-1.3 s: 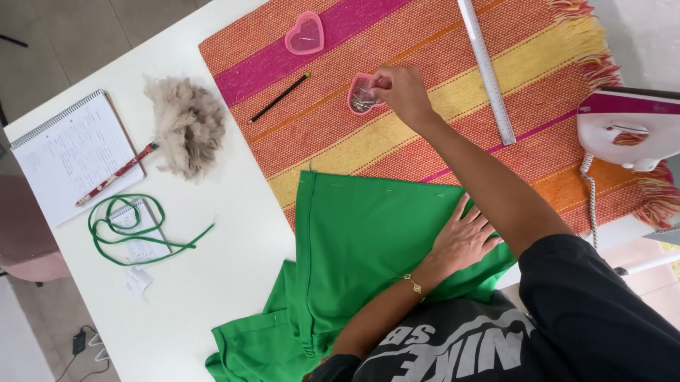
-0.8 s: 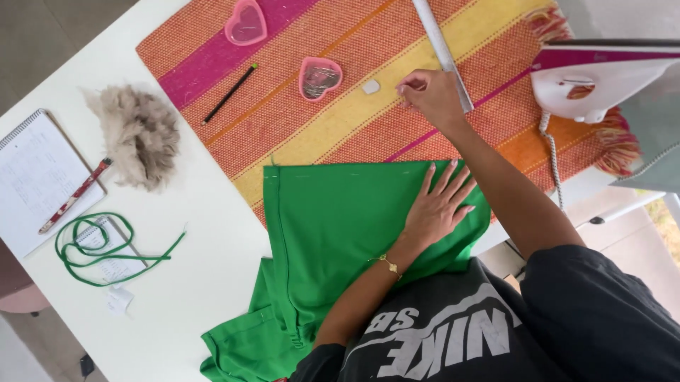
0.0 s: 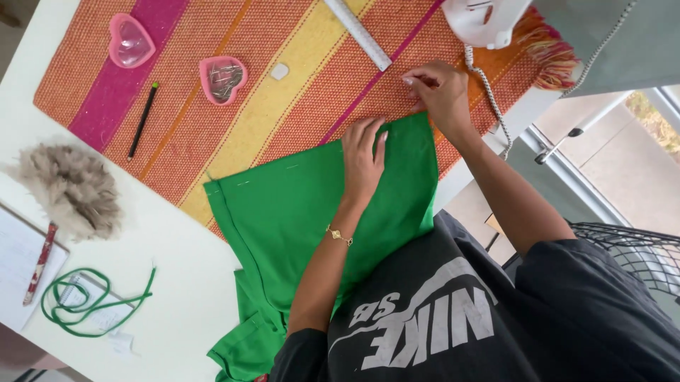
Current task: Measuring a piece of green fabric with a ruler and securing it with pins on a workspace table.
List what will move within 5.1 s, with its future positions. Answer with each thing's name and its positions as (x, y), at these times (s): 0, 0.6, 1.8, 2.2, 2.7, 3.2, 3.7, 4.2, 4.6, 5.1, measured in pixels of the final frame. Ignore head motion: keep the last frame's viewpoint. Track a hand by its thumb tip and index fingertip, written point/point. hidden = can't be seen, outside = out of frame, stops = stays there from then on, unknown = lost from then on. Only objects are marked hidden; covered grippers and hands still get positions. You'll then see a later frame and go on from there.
green fabric: (313, 223) (316, 214) (327, 213) (327, 213) (327, 213) (327, 213) (325, 207) stops
metal sewing pin: (405, 79) (440, 98) (376, 96) (369, 92) (371, 82) (411, 97) (434, 123) stops
left hand: (387, 135)/(386, 119) (423, 126)/(422, 120) (371, 101)/(363, 93) (365, 96)/(353, 92) (355, 89)/(362, 78) (324, 76)/(323, 75) (420, 128)/(418, 121) (422, 125)/(422, 123) (418, 133)/(420, 123) (416, 134)/(419, 127)
right hand: (405, 79)/(403, 80) (443, 95)/(443, 92) (384, 93)/(384, 91) (378, 86)/(376, 86) (378, 77)/(376, 78) (411, 94)/(411, 92) (441, 124)/(440, 123) stops

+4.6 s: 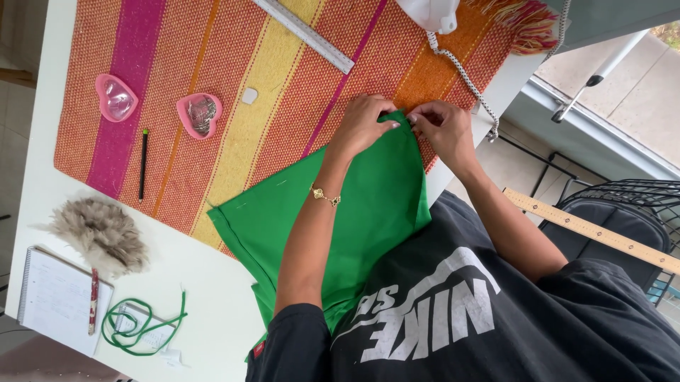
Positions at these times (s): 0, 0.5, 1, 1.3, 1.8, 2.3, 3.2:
green fabric: (317, 220) (316, 220) (316, 219) (316, 218) (313, 217) (311, 224) (302, 231)
left hand: (395, 127)/(396, 117) (395, 127)/(398, 120) (395, 125)/(398, 116) (395, 125)/(400, 115) (400, 99)/(402, 79) (363, 140)/(355, 133) (403, 164)/(387, 135)
right hand: (412, 117)/(413, 118) (410, 118)/(412, 117) (417, 117)/(414, 108) (419, 115)/(420, 112) (429, 93)/(420, 82) (392, 118)/(388, 106) (402, 121)/(399, 122)

